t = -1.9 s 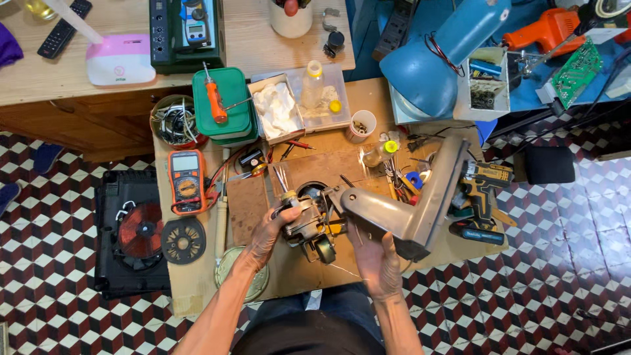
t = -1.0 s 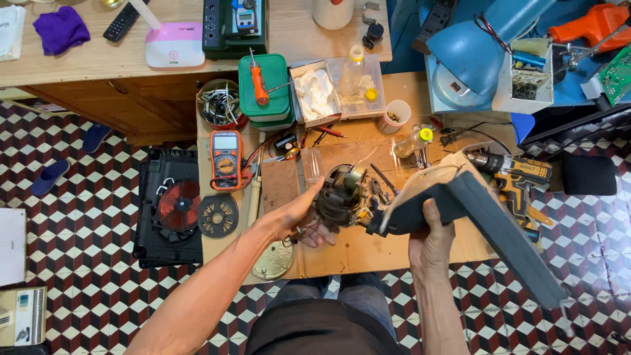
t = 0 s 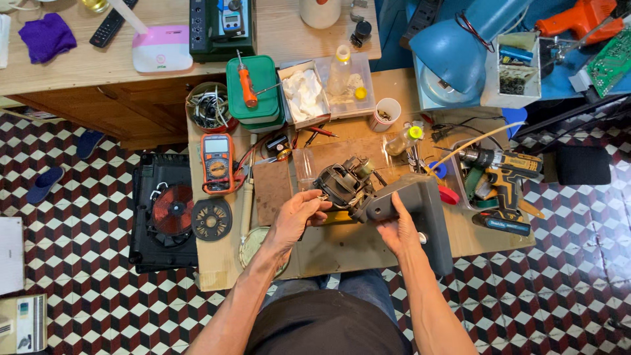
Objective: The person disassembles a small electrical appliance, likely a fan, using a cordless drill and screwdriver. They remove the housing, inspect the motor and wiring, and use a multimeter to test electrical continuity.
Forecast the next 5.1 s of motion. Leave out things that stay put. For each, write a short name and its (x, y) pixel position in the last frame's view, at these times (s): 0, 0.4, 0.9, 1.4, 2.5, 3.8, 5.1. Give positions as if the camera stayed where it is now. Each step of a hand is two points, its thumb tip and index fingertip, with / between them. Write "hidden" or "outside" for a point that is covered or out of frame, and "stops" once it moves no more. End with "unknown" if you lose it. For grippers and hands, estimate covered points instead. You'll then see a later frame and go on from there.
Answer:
small black capacitor with wires: hidden (348, 256) (364, 269) (368, 271) (352, 271) (350, 261) hidden
left hand: (315, 200)/(320, 193) (338, 209)/(348, 207) (353, 218)/(351, 216) (353, 218)/(352, 219) (345, 218)/(355, 217) (337, 217)/(348, 217) (324, 201)/(333, 203)
right hand: (396, 194)/(386, 193) (393, 227)/(379, 224) (370, 236)/(364, 232) (374, 238)/(366, 236) (354, 225)/(346, 225) (351, 229)/(343, 234) (334, 236)/(333, 245)

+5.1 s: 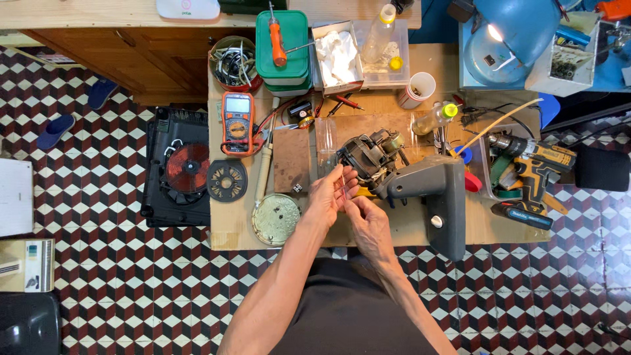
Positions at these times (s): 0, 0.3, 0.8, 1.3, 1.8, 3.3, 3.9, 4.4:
small black capacitor with wires: hidden hidden (356, 229) (355, 231) (354, 232) (411, 242) (444, 209) (466, 209)
left hand: (340, 167)/(349, 171) (340, 172)/(352, 180) (341, 187)/(351, 183) (352, 181)/(358, 188) (346, 178)/(355, 183) (420, 224)/(425, 226) (433, 198)/(429, 197) (454, 199)/(446, 192)
right hand: (349, 203)/(347, 212) (352, 205)/(345, 210) (360, 203)/(350, 207) (359, 204)/(352, 211) (368, 196)/(356, 203) (453, 183)/(437, 180) (547, 162)/(508, 177) (476, 199)/(456, 198)

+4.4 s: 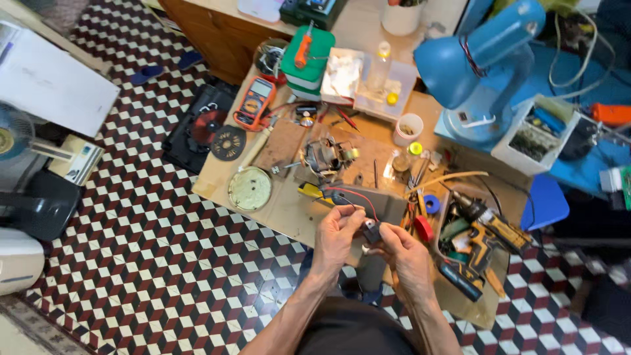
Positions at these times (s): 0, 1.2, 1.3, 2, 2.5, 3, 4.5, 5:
small black capacitor with wires: (372, 232) (290, 232) (272, 236) (183, 210) (190, 203) (184, 150) (188, 135) (218, 133)
orange digital multimeter: (254, 103) (254, 103) (254, 103) (254, 103) (252, 112) (252, 114) (257, 117) (257, 117)
left hand: (359, 213)/(361, 209) (277, 216)/(292, 216) (259, 216)/(273, 220) (176, 192)/(193, 192) (178, 185)/(193, 189) (182, 132)/(194, 143) (193, 120)/(198, 131) (210, 101)/(215, 121)
right hand: (385, 228)/(373, 224) (311, 222)/(309, 215) (282, 214)/(278, 212) (249, 125)/(249, 136) (245, 114)/(250, 111) (246, 114)/(252, 118) (265, 109)/(273, 116) (281, 119)/(287, 128)

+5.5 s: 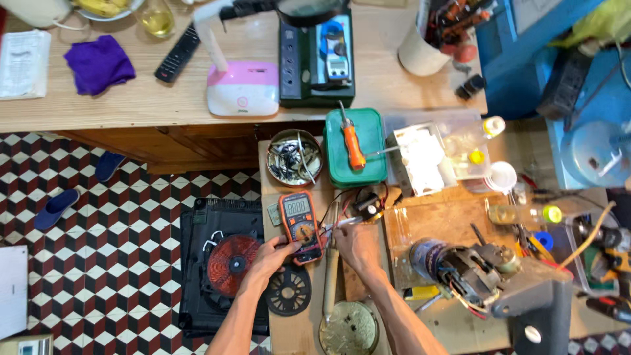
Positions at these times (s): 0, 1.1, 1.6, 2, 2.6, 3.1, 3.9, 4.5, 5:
small black capacitor with wires: (306, 253) (356, 169) (350, 211) (345, 254) (339, 245) (342, 216) (342, 269) (343, 339) outside
orange digital multimeter: (301, 226) (354, 135) (356, 160) stops
orange-handled screwdriver: (352, 142) outside outside (459, 25) hidden hidden hidden hidden hidden
red multimeter probe: hidden hidden hidden hidden (431, 225) (482, 197) outside (424, 285) (415, 297)
black multimeter probe: hidden hidden hidden hidden hidden hidden outside (414, 299) (412, 323)
left hand: (296, 244)/(293, 242) (348, 153)/(337, 154) (338, 183)/(334, 183) (353, 220)/(359, 221) (346, 212)/(357, 212) (346, 198)/(355, 202) (300, 218)/(301, 235) (345, 321)/(353, 305) (373, 351)/(375, 333)
right hand: (337, 223)/(339, 223) outside outside (387, 219)/(368, 239) (422, 255)/(406, 246) (569, 330)/(502, 235) outside (397, 308)/(387, 307) (395, 337)/(392, 334)

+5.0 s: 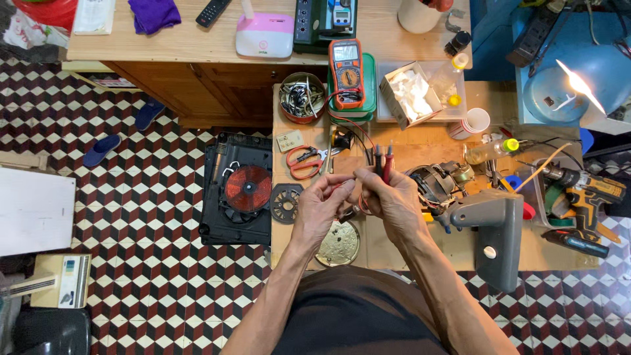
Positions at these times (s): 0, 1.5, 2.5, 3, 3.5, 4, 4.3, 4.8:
red multimeter probe: (387, 166) (372, 201) (363, 201) (351, 202) (344, 196) (346, 192) (350, 189) (350, 186)
black multimeter probe: (378, 164) (346, 204) (336, 184) (339, 209) (340, 212) (341, 208) (346, 206) (347, 203)
left hand: (345, 187)/(350, 183) (349, 178)/(346, 174) (348, 186)/(347, 173) (341, 188)/(341, 177) (335, 184)/(334, 176) (340, 177)/(342, 173) (343, 174)/(346, 170) (344, 169)/(346, 166)
right hand: (363, 173)/(362, 178) (375, 191)/(365, 176) (363, 188)/(351, 177) (351, 190)/(339, 183) (343, 190)/(337, 184) (347, 186)/(343, 178) (353, 182)/(350, 173) (353, 178)/(349, 170)

